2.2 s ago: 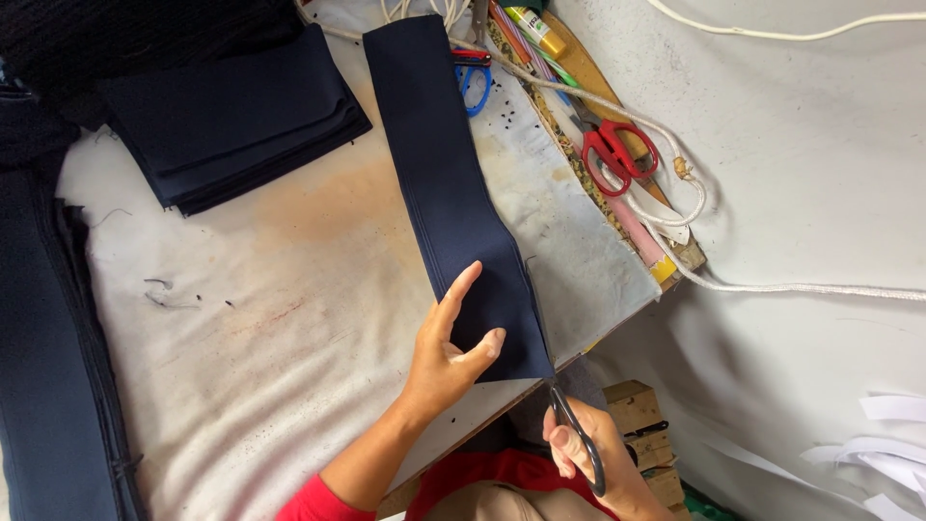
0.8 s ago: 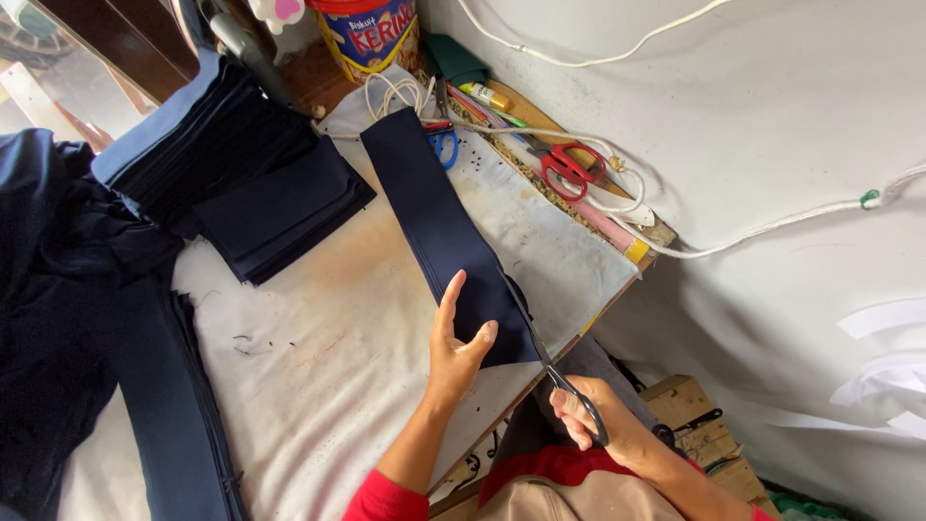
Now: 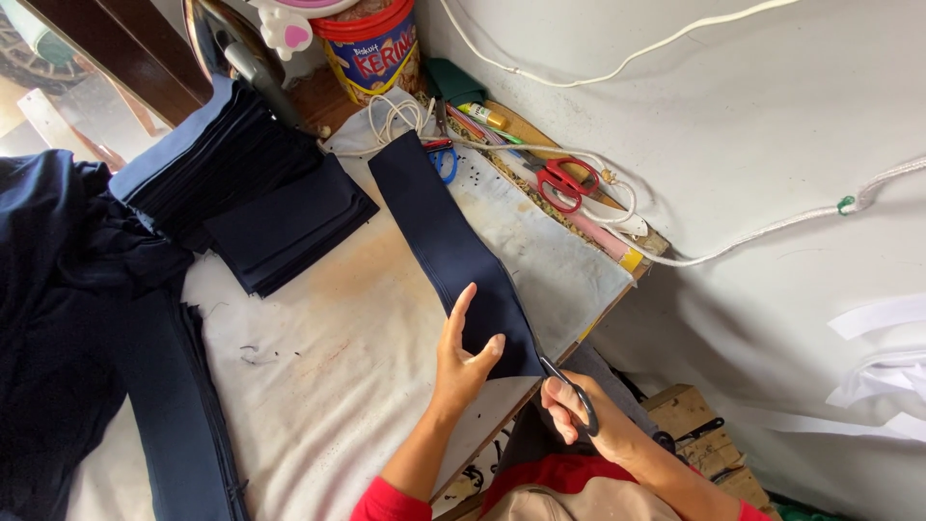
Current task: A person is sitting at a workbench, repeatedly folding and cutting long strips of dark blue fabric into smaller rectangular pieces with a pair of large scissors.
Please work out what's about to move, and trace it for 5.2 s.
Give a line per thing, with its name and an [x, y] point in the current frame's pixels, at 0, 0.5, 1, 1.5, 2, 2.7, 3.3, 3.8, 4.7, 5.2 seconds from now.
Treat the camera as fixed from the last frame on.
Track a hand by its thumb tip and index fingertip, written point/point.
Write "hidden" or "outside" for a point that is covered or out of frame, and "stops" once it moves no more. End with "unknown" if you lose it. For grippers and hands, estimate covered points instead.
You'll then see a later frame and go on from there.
dark blue fabric strip: [454, 255] [451, 253] [456, 265] [455, 267] [451, 270] [458, 278] [457, 280] [459, 288] [467, 295] [469, 295]
left hand: [497, 338]/[475, 288] [495, 334]/[473, 287] [484, 334]/[458, 282] [485, 334]/[461, 283] [472, 318]/[464, 289] [481, 333]/[456, 282] [478, 328]/[453, 281] stops
right hand: [548, 379]/[548, 408] [540, 384]/[557, 413] [539, 384]/[545, 406] [539, 381]/[545, 405] [532, 393]/[552, 414] [533, 377]/[546, 399] [535, 381]/[539, 400] [528, 374]/[542, 398] stops

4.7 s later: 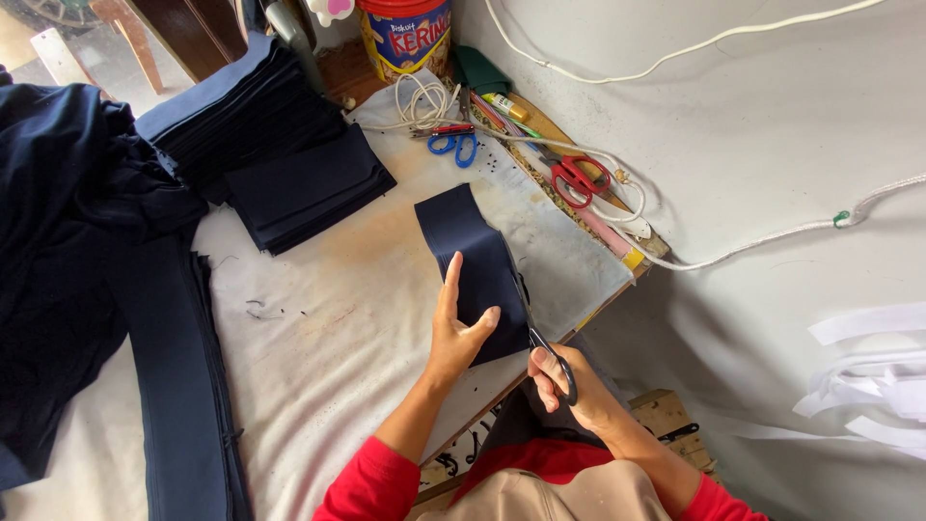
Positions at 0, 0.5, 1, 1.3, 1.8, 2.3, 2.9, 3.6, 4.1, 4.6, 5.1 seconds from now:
dark blue fabric strip: [479, 272] [480, 272] [487, 287] [490, 288] [485, 290] [490, 301] [491, 304] [489, 306] [488, 305] [485, 309] [491, 305]
left hand: [493, 309]/[460, 255] [493, 305]/[460, 256] [490, 316]/[467, 256] [495, 317]/[470, 258] [481, 293]/[464, 260] [493, 315]/[468, 256] [494, 313]/[467, 257] [489, 306]/[456, 255] [489, 305]/[456, 254] [476, 294]/[456, 257] [486, 319]/[461, 253]
right hand: [534, 350]/[534, 376] [528, 354]/[540, 381] [538, 352]/[532, 377] [536, 350]/[539, 378] [531, 364]/[545, 389] [535, 357]/[536, 381] [532, 361]/[545, 386] [543, 360]/[536, 383] [530, 359]/[544, 383] [528, 368]/[537, 389] [536, 359]/[533, 383]

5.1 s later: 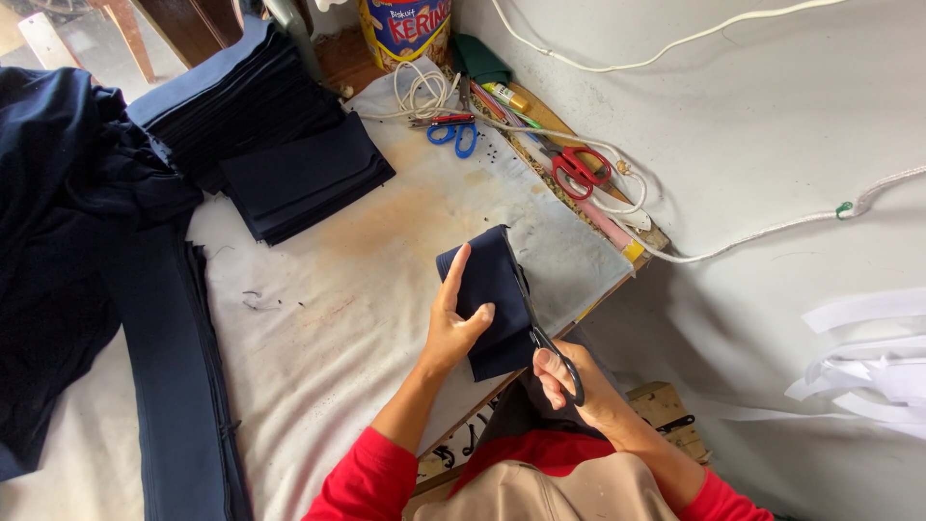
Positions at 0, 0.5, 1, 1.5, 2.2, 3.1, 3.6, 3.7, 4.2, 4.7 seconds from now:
dark blue fabric strip: [492, 297] [489, 295] [492, 295] [490, 295] [498, 301] [499, 305] [466, 299] [463, 298] [460, 298] [479, 310]
large black-handled scissors: [534, 324] [533, 325] [535, 321] [535, 322] [537, 317] [533, 302] [539, 233] [541, 219] [538, 211] [538, 211]
thin dark fabric trimmings: [525, 281] [525, 281] [525, 281] [525, 281] [525, 281] [525, 281] [525, 281] [525, 281] [505, 330] hidden
left hand: [486, 310]/[462, 244] [487, 302]/[461, 245] [489, 305]/[467, 249] [488, 304]/[464, 249] [497, 314]/[475, 253] [497, 318]/[478, 258] [446, 283]/[416, 238] [435, 278]/[408, 236] [422, 269]/[405, 235] [445, 277]/[446, 253]
right hand: [536, 351]/[533, 375] [530, 356]/[538, 381] [541, 354]/[536, 376] [531, 355]/[556, 375] [542, 345]/[528, 363] [536, 331]/[531, 357] [536, 284]/[551, 283] [554, 271]/[564, 250] [550, 329]/[540, 339] [498, 218]/[494, 217]

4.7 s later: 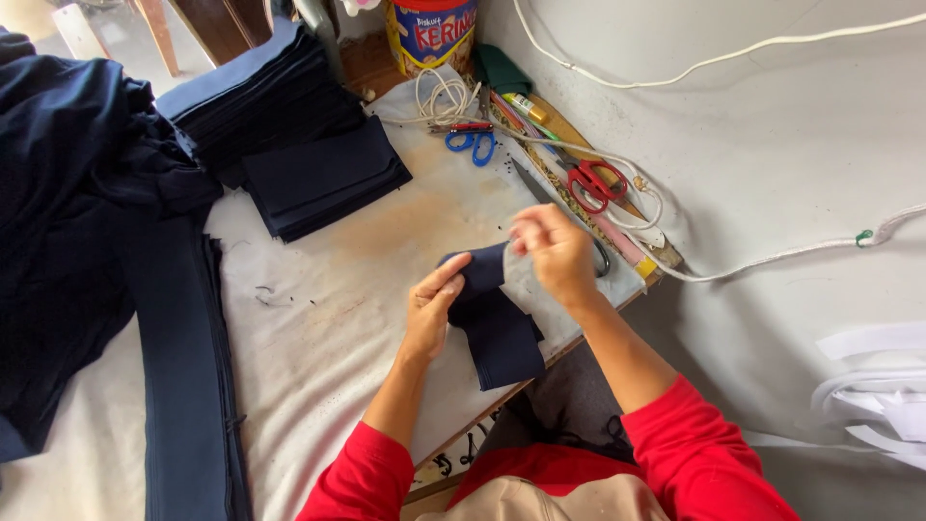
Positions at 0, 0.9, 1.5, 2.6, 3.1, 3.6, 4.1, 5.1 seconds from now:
dark blue fabric strip: [492, 314] [491, 309] [476, 284] [475, 315] [478, 320] [481, 318] [475, 313] [446, 269]
left hand: [460, 279]/[462, 255] [434, 263]/[442, 241] [445, 261]/[449, 239] [448, 274]/[456, 243] [454, 271]/[461, 247] [457, 271]/[466, 251] [436, 265]/[439, 255] [384, 267]/[384, 247]
right hand: [518, 222]/[514, 221] [534, 261]/[532, 253] [504, 302]/[513, 286] [470, 256]/[469, 252] [483, 260]/[474, 257] [511, 248]/[501, 236] [464, 297]/[458, 270] [507, 276]/[517, 259]

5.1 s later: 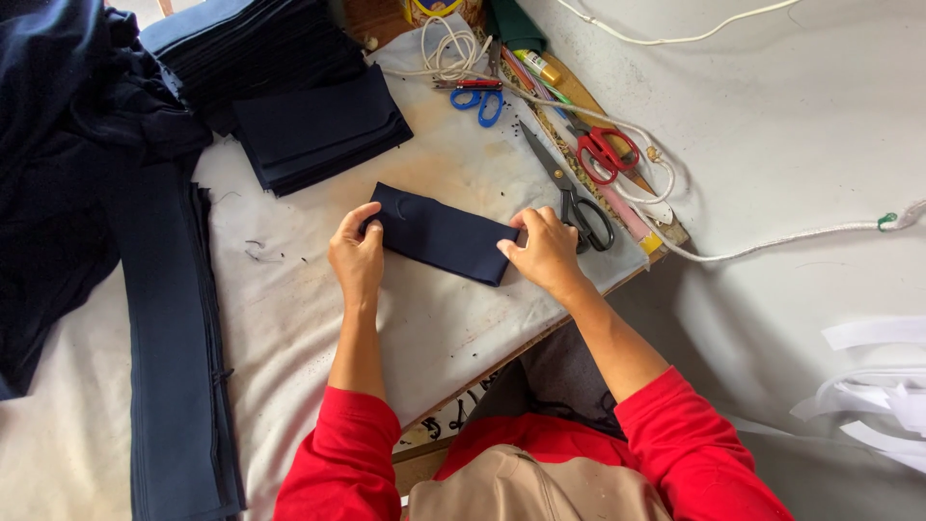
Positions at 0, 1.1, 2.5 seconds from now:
left hand: [376, 228]/[377, 207] [482, 265]/[489, 252] [482, 256]/[480, 246]
right hand: [504, 246]/[515, 228] [502, 241]/[516, 231] [577, 253]/[588, 236]

